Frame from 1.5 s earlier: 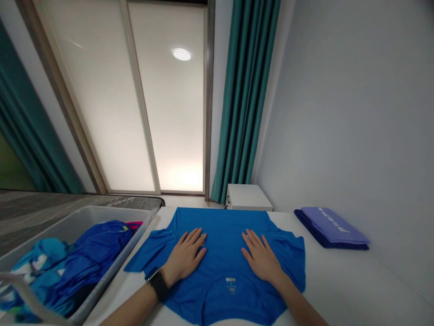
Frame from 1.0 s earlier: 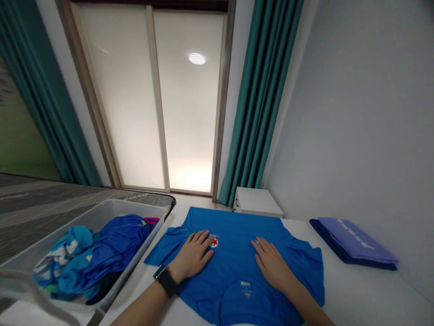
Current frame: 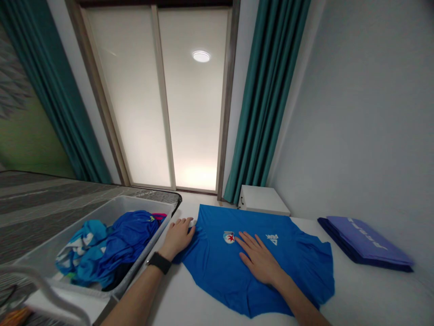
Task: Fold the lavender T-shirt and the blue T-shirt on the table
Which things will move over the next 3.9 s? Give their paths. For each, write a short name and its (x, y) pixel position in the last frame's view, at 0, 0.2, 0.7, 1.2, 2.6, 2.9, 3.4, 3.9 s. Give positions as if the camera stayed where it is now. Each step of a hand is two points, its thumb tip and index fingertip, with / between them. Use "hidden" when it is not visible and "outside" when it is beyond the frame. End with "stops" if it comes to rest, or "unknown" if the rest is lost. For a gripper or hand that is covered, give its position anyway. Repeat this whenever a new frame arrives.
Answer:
left hand: (194, 227)/(193, 221) (193, 225)/(195, 217) (197, 230)/(198, 216) (204, 222)/(208, 215) (197, 222)/(200, 225) (198, 220)/(199, 221) (198, 224)/(201, 219) (194, 227)/(200, 219)
right hand: (239, 254)/(234, 238) (241, 254)/(236, 238) (223, 275)/(215, 257) (216, 302)/(205, 277) (219, 239)/(219, 240) (227, 221)/(224, 216) (227, 226)/(228, 215) (228, 269)/(215, 265)

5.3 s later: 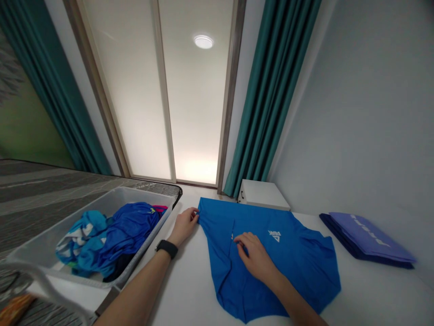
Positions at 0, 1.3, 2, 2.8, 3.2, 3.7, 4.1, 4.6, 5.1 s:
left hand: (197, 216)/(199, 213) (197, 217)/(201, 214) (199, 218)/(202, 217) (199, 218)/(201, 217) (198, 218)/(201, 216) (228, 271)/(228, 257) (214, 288)/(219, 284) (214, 283)/(217, 283) (206, 290)/(209, 294)
right hand: (240, 244)/(233, 245) (234, 217)/(232, 211) (218, 222)/(214, 213) (205, 229)/(205, 217) (219, 250)/(217, 231) (236, 256)/(228, 241) (234, 265)/(221, 256) (238, 268)/(222, 268) (236, 276)/(220, 274)

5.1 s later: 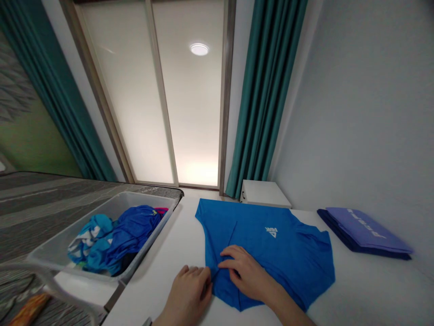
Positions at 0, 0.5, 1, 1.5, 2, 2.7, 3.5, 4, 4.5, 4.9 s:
left hand: (204, 284)/(208, 288) (209, 275)/(212, 276) (203, 279)/(207, 283) (201, 268)/(205, 272) (197, 276)/(201, 282) (203, 276)/(208, 274) (195, 280)/(199, 285) (206, 271)/(214, 248) (203, 265)/(211, 245) (206, 240)/(208, 225)
right hand: (232, 270)/(217, 268) (231, 270)/(218, 270) (229, 272)/(215, 268) (228, 273)/(214, 271) (227, 275)/(213, 272) (228, 271)/(214, 269) (226, 282)/(209, 276) (224, 283)/(208, 272) (222, 286)/(208, 274) (221, 289)/(207, 278)

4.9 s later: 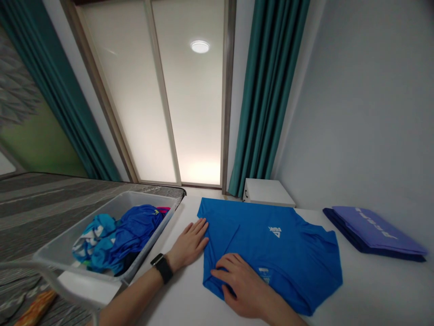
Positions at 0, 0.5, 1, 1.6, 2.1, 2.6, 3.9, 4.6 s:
left hand: (208, 239)/(210, 224) (213, 236)/(213, 218) (215, 252)/(213, 222) (215, 254)/(214, 224) (217, 255)/(218, 227) (223, 271)/(221, 238) (207, 233)/(205, 219) (205, 229)/(204, 217)
right hand: (224, 289)/(209, 278) (227, 272)/(213, 264) (240, 226)/(234, 224) (237, 219)/(232, 217) (237, 221)/(232, 215) (223, 232)/(221, 219) (208, 222)/(206, 212) (259, 249)/(256, 233)

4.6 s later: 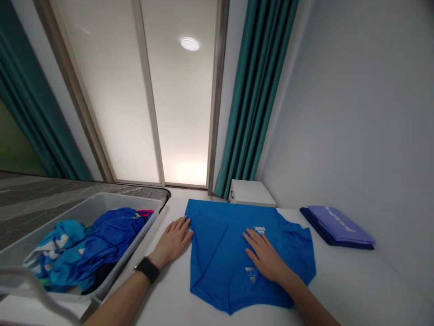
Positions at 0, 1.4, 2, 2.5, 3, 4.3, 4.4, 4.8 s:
left hand: (192, 232)/(191, 221) (189, 225)/(188, 214) (189, 206)/(190, 200) (187, 208)/(189, 201) (184, 211)/(189, 203) (189, 224)/(192, 214) stops

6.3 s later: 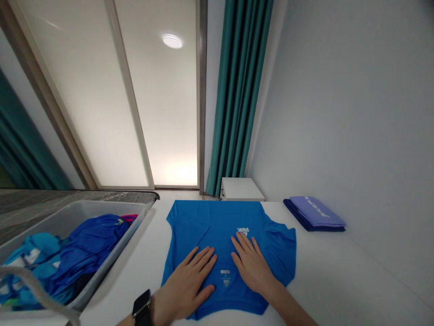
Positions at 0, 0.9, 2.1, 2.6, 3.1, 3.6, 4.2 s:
right hand: (231, 253)/(231, 238) (257, 246)/(258, 232) (257, 245)/(258, 232) (255, 238)/(255, 226) (262, 229)/(264, 220) (286, 230)/(283, 223) (297, 233)/(296, 236)

